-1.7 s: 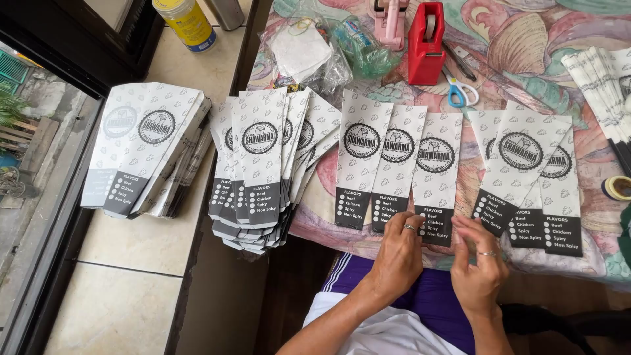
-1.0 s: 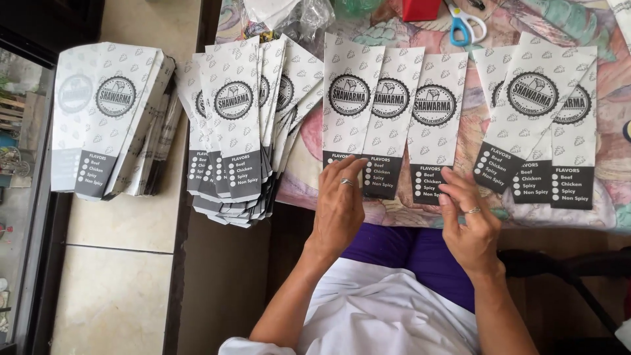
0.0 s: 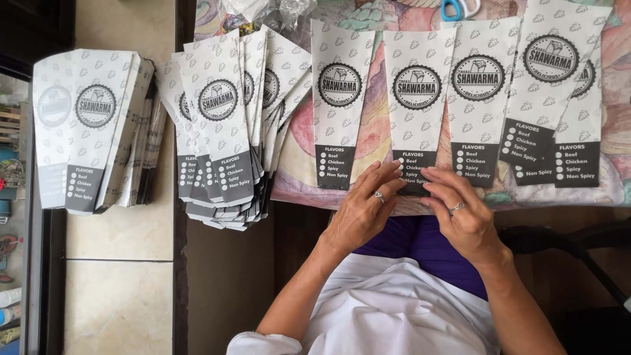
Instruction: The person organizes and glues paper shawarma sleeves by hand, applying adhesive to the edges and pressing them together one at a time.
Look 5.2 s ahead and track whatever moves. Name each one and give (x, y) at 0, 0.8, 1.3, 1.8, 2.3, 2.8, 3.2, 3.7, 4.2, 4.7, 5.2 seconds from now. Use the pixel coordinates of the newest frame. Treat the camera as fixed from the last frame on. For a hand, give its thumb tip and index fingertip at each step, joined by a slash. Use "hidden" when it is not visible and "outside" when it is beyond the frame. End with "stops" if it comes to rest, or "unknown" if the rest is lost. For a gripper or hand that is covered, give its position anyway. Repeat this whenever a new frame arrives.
shawarma paper sleeve: (339, 104) (339, 104) (339, 104) (339, 104) (339, 104) (339, 104) (339, 104) (339, 104) (376, 109) (392, 107) (390, 113)
shawarma paper sleeve: (416, 110) (417, 112) (418, 112) (418, 113) (418, 111) (416, 115) (414, 114) (418, 116) (446, 108) (458, 99) (458, 99)
left hand: (400, 195)/(405, 182) (403, 188)/(398, 191) (404, 191)/(399, 181) (411, 185)/(399, 175) (401, 183)/(399, 173) (409, 181)/(399, 167) (394, 185)/(397, 170) (389, 197)/(402, 176) (420, 170)/(394, 137) (377, 201)/(379, 174) (379, 198)/(381, 195)
right hand: (418, 195)/(419, 182) (425, 187)/(430, 190) (416, 180)/(433, 175) (429, 183)/(437, 181) (427, 180)/(438, 178) (427, 183)/(436, 180) (411, 189)/(433, 184) (438, 184)/(431, 180) (459, 178)/(446, 164) (390, 197)/(389, 180) (401, 196)/(401, 192)

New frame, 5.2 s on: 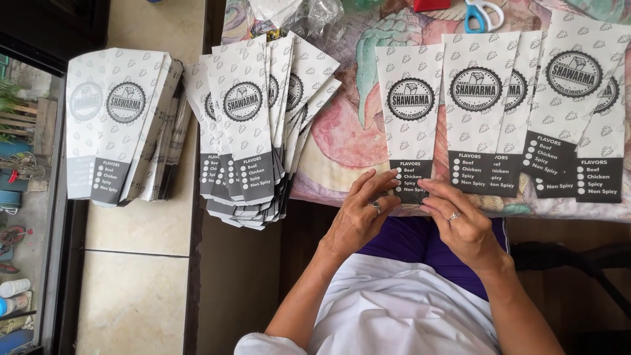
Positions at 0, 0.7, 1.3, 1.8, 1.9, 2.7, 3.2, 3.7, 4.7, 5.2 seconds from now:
left hand: (396, 203)/(398, 201) (400, 196)/(394, 192) (418, 191)/(396, 178) (398, 188)/(388, 176) (398, 188)/(389, 176) (397, 189)/(390, 172) (417, 207)/(408, 194) (432, 228)/(427, 219) (450, 210)/(473, 209) (454, 206)/(475, 208)
right hand: (419, 203)/(419, 198) (419, 191)/(429, 195) (424, 191)/(426, 188) (413, 191)/(426, 188) (424, 191)/(428, 188) (426, 190)/(428, 186) (456, 200)/(456, 190) (503, 217)/(515, 209) outside outside

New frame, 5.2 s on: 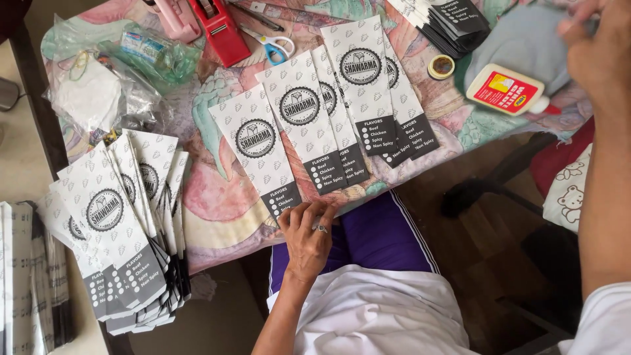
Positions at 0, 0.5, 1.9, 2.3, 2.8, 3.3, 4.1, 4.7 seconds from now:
shawarma paper sleeve: (307, 123) (307, 123) (307, 123) (307, 123) (307, 123) (307, 123) (307, 123) (279, 138)
small stack of shawarma sleeves: (375, 93) (375, 93) (375, 93) (375, 93) (375, 93) (375, 93) (372, 85) (314, 125)
gray cloth with green trim: (527, 49) hidden (376, 230) (365, 236) (351, 239) (352, 237) (346, 238) (346, 238)
left hand: (322, 211)/(336, 205) (315, 218)/(330, 210) (369, 241)/(365, 246) (358, 242)/(352, 247) (348, 251)/(335, 252) (341, 244)/(332, 251) (279, 169)/(232, 151) (281, 127)/(256, 131)

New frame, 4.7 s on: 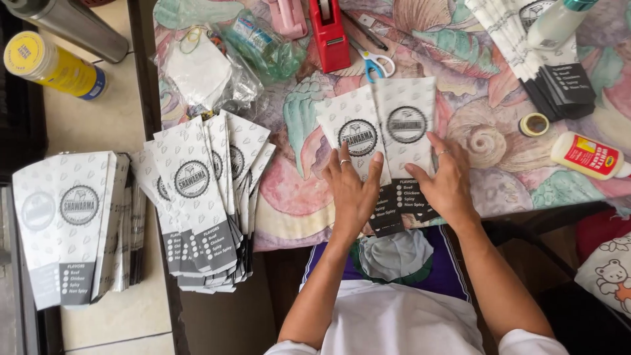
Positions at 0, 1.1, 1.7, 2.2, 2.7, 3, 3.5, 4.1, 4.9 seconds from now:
small stack of shawarma sleeves: (396, 151) (393, 161) (384, 156) (381, 153) (347, 162) (358, 176) (388, 186) (381, 182) (380, 185)
clear plastic ruler: (406, 41) (406, 41) (406, 41) (406, 41) (406, 41) (406, 41) (406, 41) (414, 46) (428, 38)
left hand: (380, 155)/(345, 145) (394, 175)/(366, 157) (389, 165)/(352, 154) (384, 170)/(355, 155) (359, 173)/(345, 148) (334, 179)/(315, 152) (334, 187)/(323, 158) (333, 182)/(326, 164) (331, 185)/(330, 166)
right hand: (405, 165)/(428, 131) (391, 170)/(414, 144) (403, 174)/(411, 138) (412, 173)/(401, 128) (409, 195)/(391, 163) (439, 190)/(429, 181) (450, 197)/(467, 160) (455, 68)/(453, 52) (463, 73)/(467, 63)

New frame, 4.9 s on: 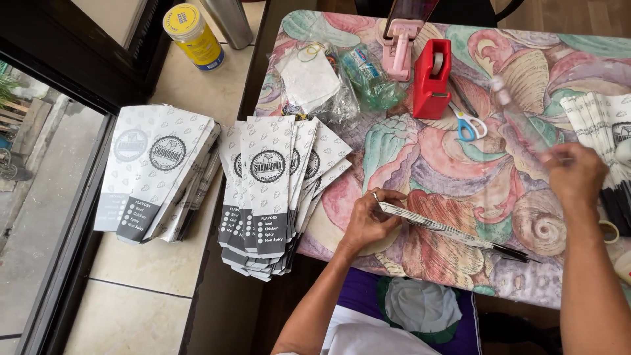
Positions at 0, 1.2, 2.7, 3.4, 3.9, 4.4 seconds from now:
small stack of shawarma sleeves: (452, 233) (454, 225) (464, 230) (470, 232) (575, 304) outside
clear plastic ruler: (523, 120) (416, 132) stops
left hand: (399, 217)/(404, 199) (406, 215)/(401, 189) (407, 223)/(404, 201) (406, 224)/(406, 204) (543, 331)/(533, 250) outside/(542, 344)
right hand: (545, 160)/(552, 154) (605, 254)/(537, 196) (510, 253)/(532, 230) (522, 257)/(530, 247) (588, 328)/outside outside/(568, 349)

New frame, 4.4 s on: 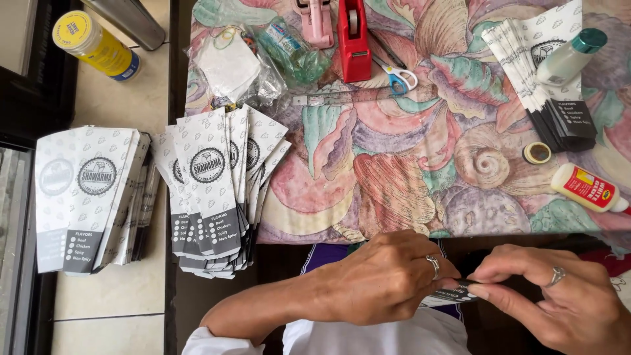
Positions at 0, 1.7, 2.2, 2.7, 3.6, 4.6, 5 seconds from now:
small stack of shawarma sleeves: (452, 291) hidden (434, 32) (458, 81) stops
shawarma paper sleeve: (211, 181) (213, 184) (257, 185) (363, 168) (402, 158) (409, 160) (410, 161)
left hand: (454, 286)/(455, 275) (232, 194)/(204, 174) (286, 201)/(266, 172) (387, 188)/(371, 159) (418, 235)/(416, 226) (412, 228)/(412, 225) (407, 227)/(415, 225)
right hand: (474, 289)/(483, 274) (541, 3)/(520, 1) (472, 80)/(460, 77) (426, 156)/(416, 149) (421, 233)/(422, 224) (426, 226)/(428, 224) (422, 225)/(417, 215)

